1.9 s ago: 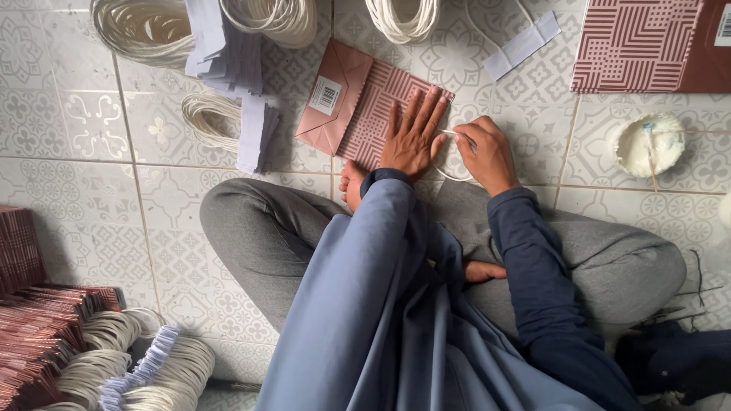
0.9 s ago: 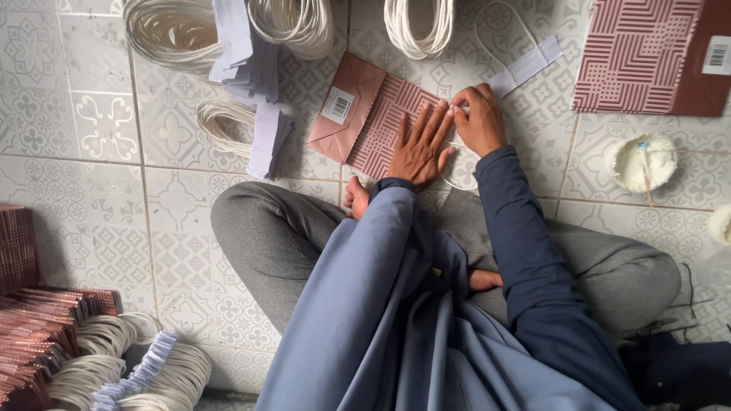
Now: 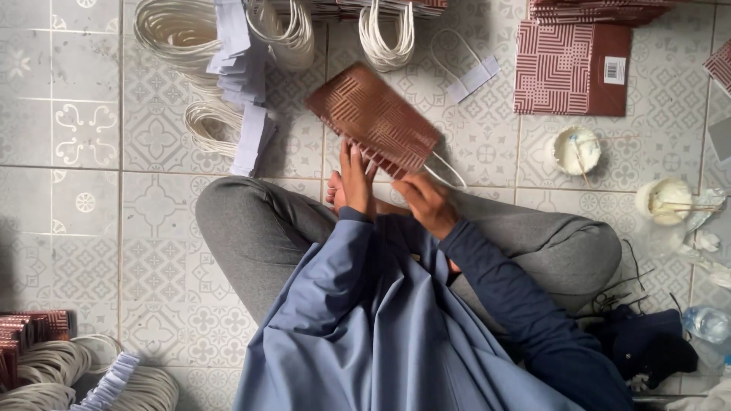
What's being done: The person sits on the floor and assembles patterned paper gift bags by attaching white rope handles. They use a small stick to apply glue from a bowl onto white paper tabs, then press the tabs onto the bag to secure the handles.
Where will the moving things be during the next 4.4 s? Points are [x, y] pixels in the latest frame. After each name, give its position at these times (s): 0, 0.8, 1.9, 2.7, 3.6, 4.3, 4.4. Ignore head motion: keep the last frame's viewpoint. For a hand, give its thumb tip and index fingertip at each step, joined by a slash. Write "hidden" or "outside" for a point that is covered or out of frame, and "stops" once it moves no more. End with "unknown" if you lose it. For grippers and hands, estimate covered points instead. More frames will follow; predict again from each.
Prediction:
white rope handle with paper tab: [463, 65] [454, 73] [418, 148] [414, 138] [415, 144] stops
left hand: [357, 145]/[343, 139] [415, 165]/[416, 156] [393, 151]/[396, 140] [392, 155]/[397, 140] stops
right hand: [398, 184]/[390, 182] [472, 53]/[467, 48] [461, 160]/[452, 149] [445, 161]/[439, 152] [437, 147]/[437, 145] [435, 150]/[433, 151] [435, 151]/[433, 150]

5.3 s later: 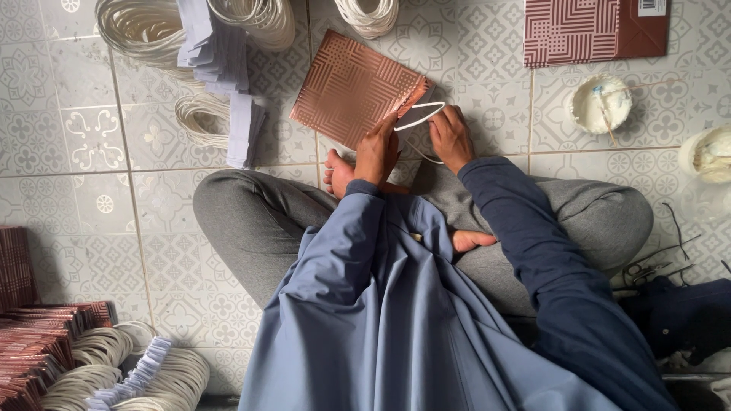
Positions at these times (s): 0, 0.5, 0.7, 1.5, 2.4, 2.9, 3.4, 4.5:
white rope handle with paper tab: [418, 116] [430, 125] [432, 127] [437, 134] [437, 134] [435, 138] [435, 134] [441, 128]
left hand: [395, 132]/[398, 115] [401, 136]/[402, 117] [403, 139]/[402, 119] [410, 145]/[405, 125] [415, 108]/[424, 94] [420, 101]/[420, 93] [425, 96]/[423, 67] [426, 86]/[421, 58]
right hand: [431, 121]/[429, 121] [431, 121]/[429, 120] [431, 121]/[428, 118] [450, 118]/[444, 103] [432, 116]/[433, 113] [429, 118]/[431, 113] [434, 121]/[429, 110] [448, 107]/[445, 96]

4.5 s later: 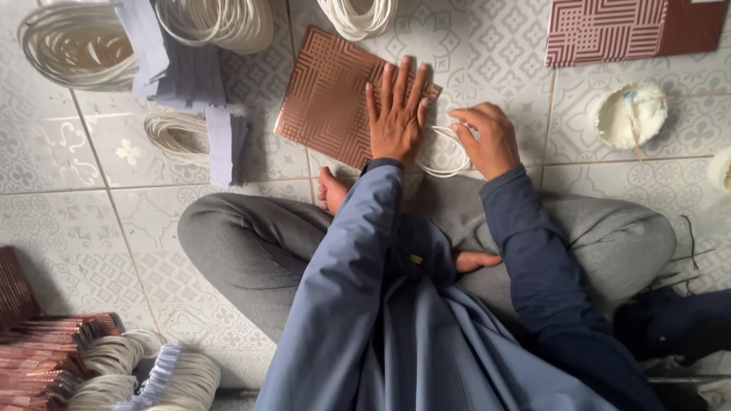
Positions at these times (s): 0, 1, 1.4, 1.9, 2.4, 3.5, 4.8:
copper patterned paper gift bag: [356, 100] [356, 100] [356, 100] [347, 108] outside outside outside
white rope handle with paper tab: [444, 154] [444, 154] [444, 154] [436, 188] [361, 158] hidden hidden
white rope handle with paper tab: [445, 148] [440, 151] [440, 151] [436, 186] [355, 154] [218, 8] hidden
copper patterned paper gift bag: [632, 26] [632, 26] [632, 26] [632, 26] [632, 26] [632, 26] outside
left hand: [429, 102]/[423, 67] [425, 102]/[420, 67] [428, 102]/[419, 66] [356, 155]/[312, 142] [238, 126]/[184, 85] outside [539, 87]/[568, 51]
right hand: [454, 124]/[451, 113] [444, 96]/[433, 79] [435, 92]/[437, 81] [416, 126]/[400, 101] [403, 23]/outside outside [695, 37]/outside

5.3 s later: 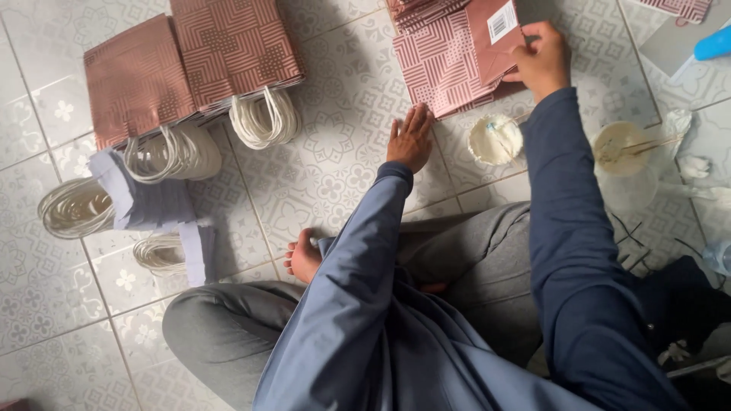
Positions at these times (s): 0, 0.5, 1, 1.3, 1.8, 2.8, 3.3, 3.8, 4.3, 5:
copper patterned paper gift bag: [461, 55] [389, 87] [299, 209] [304, 191] stops
white rope handle with paper tab: hidden hidden hidden hidden hidden [157, 248] [314, 199] [393, 180] [401, 176] [402, 177]
white rope handle with paper tab: hidden hidden hidden hidden hidden [154, 254] [313, 205] [400, 186] stops
small glue stick: [503, 140] [503, 140] [503, 140] [503, 140] [503, 140] [503, 140] [503, 140] [503, 140] [506, 122] [505, 125]
left hand: [429, 140]/[431, 111] [338, 103]/[295, 70] [265, 244]/[246, 231] [301, 221]/[282, 210] [188, 266]/[177, 267] [155, 261]/[156, 263] [289, 212]/[273, 202] [365, 188]/[352, 182] [397, 190]/[391, 191] [398, 187]/[396, 191]
right hand: [516, 47]/[520, 31] [432, 100]/[422, 75] [242, 170]/[214, 161] [299, 226]/[271, 214] [234, 225]/[221, 209] [179, 234]/[176, 221] [343, 181]/[342, 158] [518, 156]/[532, 146] [515, 126]/[507, 120] [517, 131]/[508, 123]

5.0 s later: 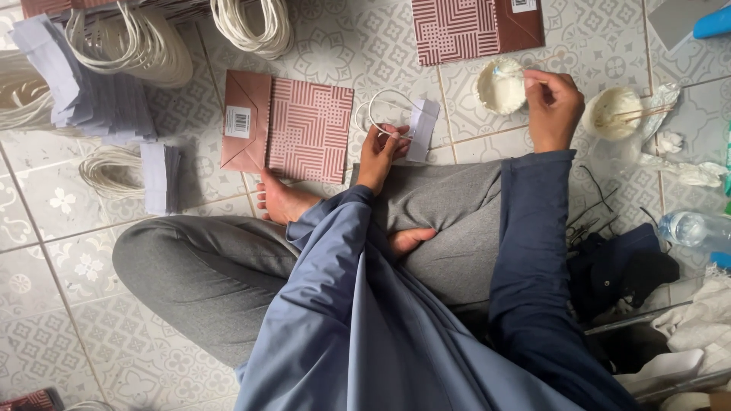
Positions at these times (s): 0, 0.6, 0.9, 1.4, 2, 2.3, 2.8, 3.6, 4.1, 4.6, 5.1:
white rope handle with paper tab: [402, 121] [385, 140] [388, 132] stops
small glue stick: [520, 75] [494, 74] [454, 103] [423, 113] [434, 125] [421, 115] [421, 105] [418, 106] [423, 120] [422, 109] [433, 121]
left hand: [397, 132]/[393, 135] [375, 123]/[383, 110] [370, 117]/[380, 109] [374, 115]/[380, 109] [369, 116]/[379, 110] stops
right hand: [533, 82]/[526, 72] [525, 77]/[523, 69] [471, 99]/[471, 90] [438, 115]/[432, 111] [450, 126]/[442, 123] [435, 117]/[429, 116] [435, 108]/[428, 108] [434, 116]/[430, 112] [439, 122]/[436, 124] [433, 108]/[428, 106] [448, 127]/[444, 117]

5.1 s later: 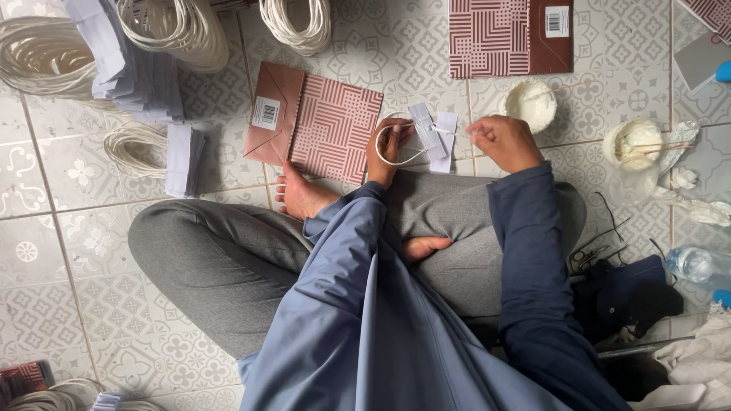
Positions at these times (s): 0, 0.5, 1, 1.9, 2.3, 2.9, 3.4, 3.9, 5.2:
white rope handle with paper tab: [411, 138] [409, 138] [409, 138] [409, 138] [409, 138] [411, 137] [411, 137] [410, 138] [412, 69]
small glue stick: [458, 134] [458, 158] [455, 152] [459, 156] [459, 147] [448, 128] [440, 115] [453, 136] [546, 124]
left hand: [397, 123]/[406, 119] [396, 122]/[406, 119] [396, 123]/[406, 119] [396, 123]/[405, 119] [396, 123]/[406, 119] [397, 123]/[406, 119] [397, 122]/[406, 119] [396, 123]/[406, 119] [421, 167]/[428, 141]
right hand: [475, 140]/[471, 131] [474, 160]/[470, 159] [471, 151]/[468, 155] [476, 162]/[476, 143] [477, 150]/[472, 152] [468, 134]/[467, 119] [450, 121]/[451, 103] [467, 140]/[466, 124] [559, 131]/[559, 120]

